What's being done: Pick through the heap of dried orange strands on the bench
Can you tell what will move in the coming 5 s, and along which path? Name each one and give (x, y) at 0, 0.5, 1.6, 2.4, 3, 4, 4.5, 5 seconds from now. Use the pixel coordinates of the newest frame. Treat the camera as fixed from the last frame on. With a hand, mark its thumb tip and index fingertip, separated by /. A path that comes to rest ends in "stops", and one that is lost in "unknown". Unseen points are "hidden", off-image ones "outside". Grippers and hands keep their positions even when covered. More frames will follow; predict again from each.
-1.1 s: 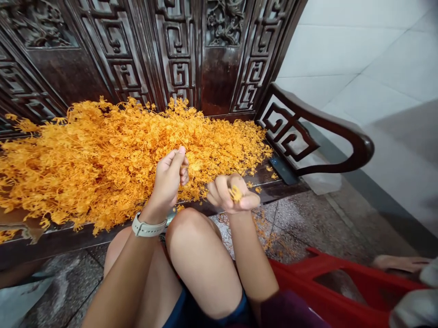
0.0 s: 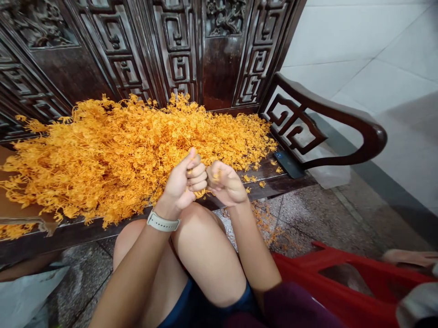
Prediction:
branched orange sprig: (202, 164) (178, 162) (191, 188) (167, 160) (203, 164) (190, 168) (189, 198) (192, 182)
left hand: (194, 146)/(188, 168) (166, 135)/(177, 151) (194, 157)/(186, 182) (158, 133)/(169, 150) (205, 167)/(201, 156) (181, 141)/(180, 149) (113, 121)/(105, 143) (209, 162)/(214, 148)
right hand: (220, 173)/(217, 181) (265, 159)/(254, 146) (250, 190)/(238, 202) (184, 180)/(182, 166) (207, 161)/(208, 166) (202, 168)/(207, 186) (201, 180)/(209, 197) (184, 181)/(192, 191)

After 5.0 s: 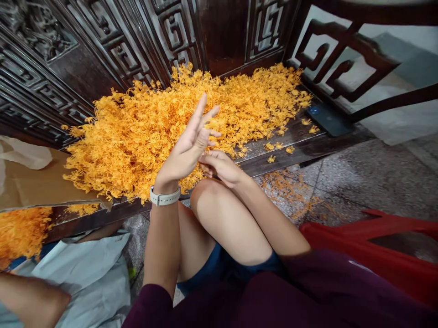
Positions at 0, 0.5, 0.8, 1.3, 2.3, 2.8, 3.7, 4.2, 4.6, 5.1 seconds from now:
branched orange sprig: (204, 157) (210, 147) (200, 139) (219, 132) (222, 154) (198, 140) (209, 140) (182, 140) (188, 138) (208, 135)
left hand: (212, 130)/(218, 114) (215, 150)/(206, 154) (199, 131)/(200, 140) (215, 128)/(228, 123) (225, 127)/(223, 145) (185, 117)/(200, 123) (208, 121)/(213, 133) (160, 113)/(188, 117) (171, 116)/(195, 121) (226, 143)/(214, 127)
right hand: (194, 156)/(205, 166) (212, 138)/(213, 148) (209, 143)/(215, 128) (222, 129)/(216, 137) (232, 120)/(227, 146) (227, 147)/(225, 169) (210, 138)/(216, 146) (243, 228)/(241, 228) (237, 116)/(220, 136) (219, 130)/(224, 141)

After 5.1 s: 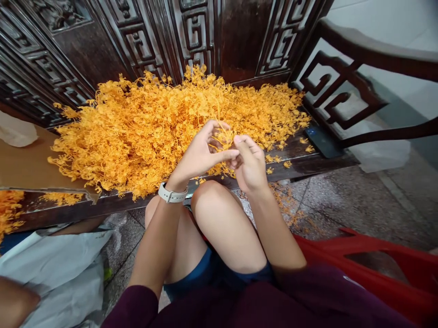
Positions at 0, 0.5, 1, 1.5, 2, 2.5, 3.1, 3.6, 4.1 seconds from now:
branched orange sprig: (223, 138) (212, 130) (217, 133) (235, 146) (230, 147) (228, 159) (192, 131) (228, 157) (232, 142)
left hand: (242, 149)/(229, 131) (214, 121)/(210, 132) (233, 135)/(223, 129) (243, 146)/(246, 137) (232, 145)/(231, 152) (234, 146)/(223, 162) (192, 113)/(195, 134) (232, 159)/(232, 144) (225, 128)/(234, 141)
right hand: (237, 135)/(237, 146) (264, 143)/(257, 152) (282, 123)/(262, 120) (244, 137)/(242, 147) (236, 141)/(237, 148) (230, 150)/(229, 154) (268, 140)/(256, 152) (274, 136)/(268, 134) (240, 140)/(239, 131)

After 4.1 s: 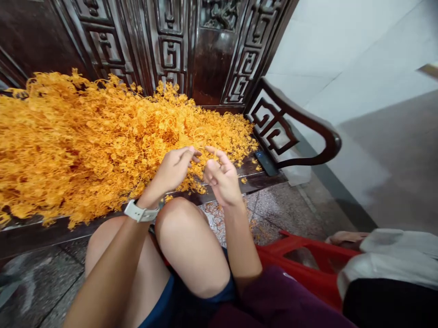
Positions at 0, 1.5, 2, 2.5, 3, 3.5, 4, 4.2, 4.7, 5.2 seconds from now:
branched orange sprig: (200, 159) (169, 148) (154, 146) (192, 168) (200, 177) (191, 166) (190, 159) (189, 154) (193, 164) (192, 164)
left hand: (194, 146)/(201, 157) (162, 130)/(165, 130) (143, 118)/(150, 148) (194, 175)/(181, 181) (217, 214)/(209, 220) (175, 139)/(174, 157) (206, 154)/(209, 165) (194, 148)/(198, 156) (210, 161)/(204, 165) (199, 152)/(195, 156)
right hand: (207, 159)/(206, 150) (183, 191)/(177, 196) (222, 149)/(205, 149) (202, 156)/(189, 152) (194, 164)/(196, 154) (218, 152)/(203, 157) (189, 178)/(187, 155) (198, 168)/(205, 148) (208, 156)/(199, 158) (207, 158)/(208, 166)

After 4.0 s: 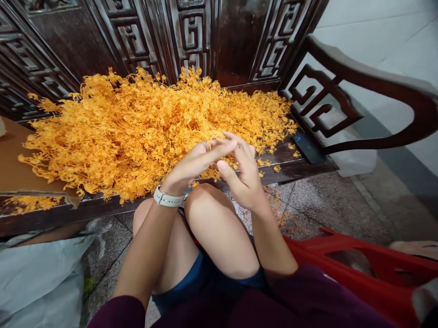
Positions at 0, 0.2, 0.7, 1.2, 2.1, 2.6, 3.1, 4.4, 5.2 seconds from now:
branched orange sprig: (218, 146) (216, 140) (220, 152) (219, 151) (183, 104) (207, 119) (206, 116) (232, 154) (215, 149)
left hand: (236, 139)/(238, 151) (222, 134)/(226, 142) (240, 147)/(233, 152) (226, 139)/(222, 142) (216, 128)/(210, 128) (234, 139)/(225, 138) (234, 142)/(224, 140) (242, 149)/(225, 151) (223, 138)/(220, 135)
right hand: (217, 165)/(215, 142) (227, 154)/(234, 132) (237, 142)/(227, 145) (236, 143)/(237, 152) (257, 136)/(230, 134) (233, 142)/(226, 153) (227, 146)/(220, 160) unknown

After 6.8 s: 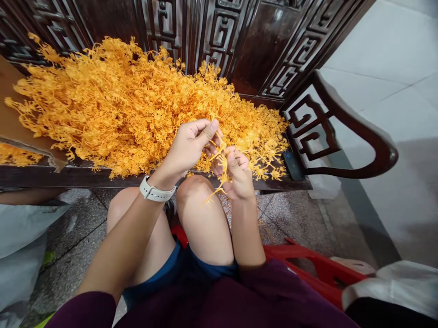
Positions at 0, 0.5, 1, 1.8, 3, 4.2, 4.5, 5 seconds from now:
branched orange sprig: (231, 162) (223, 153) (189, 154) (187, 159) (220, 147) (199, 147) (204, 146) (200, 141)
left hand: (224, 118)/(220, 140) (220, 112)/(217, 127) (185, 105)/(192, 119) (177, 93)/(194, 114) (227, 145)/(226, 137) (204, 128)/(201, 132) (208, 121)/(210, 125) (203, 122)/(204, 129)
right hand: (229, 151)/(224, 158) (235, 146)/(227, 144) (225, 151)/(229, 146) (220, 152)/(209, 147) (229, 150)/(236, 144) (226, 192)/(225, 198) (276, 186)/(274, 174) (207, 138)/(212, 135)

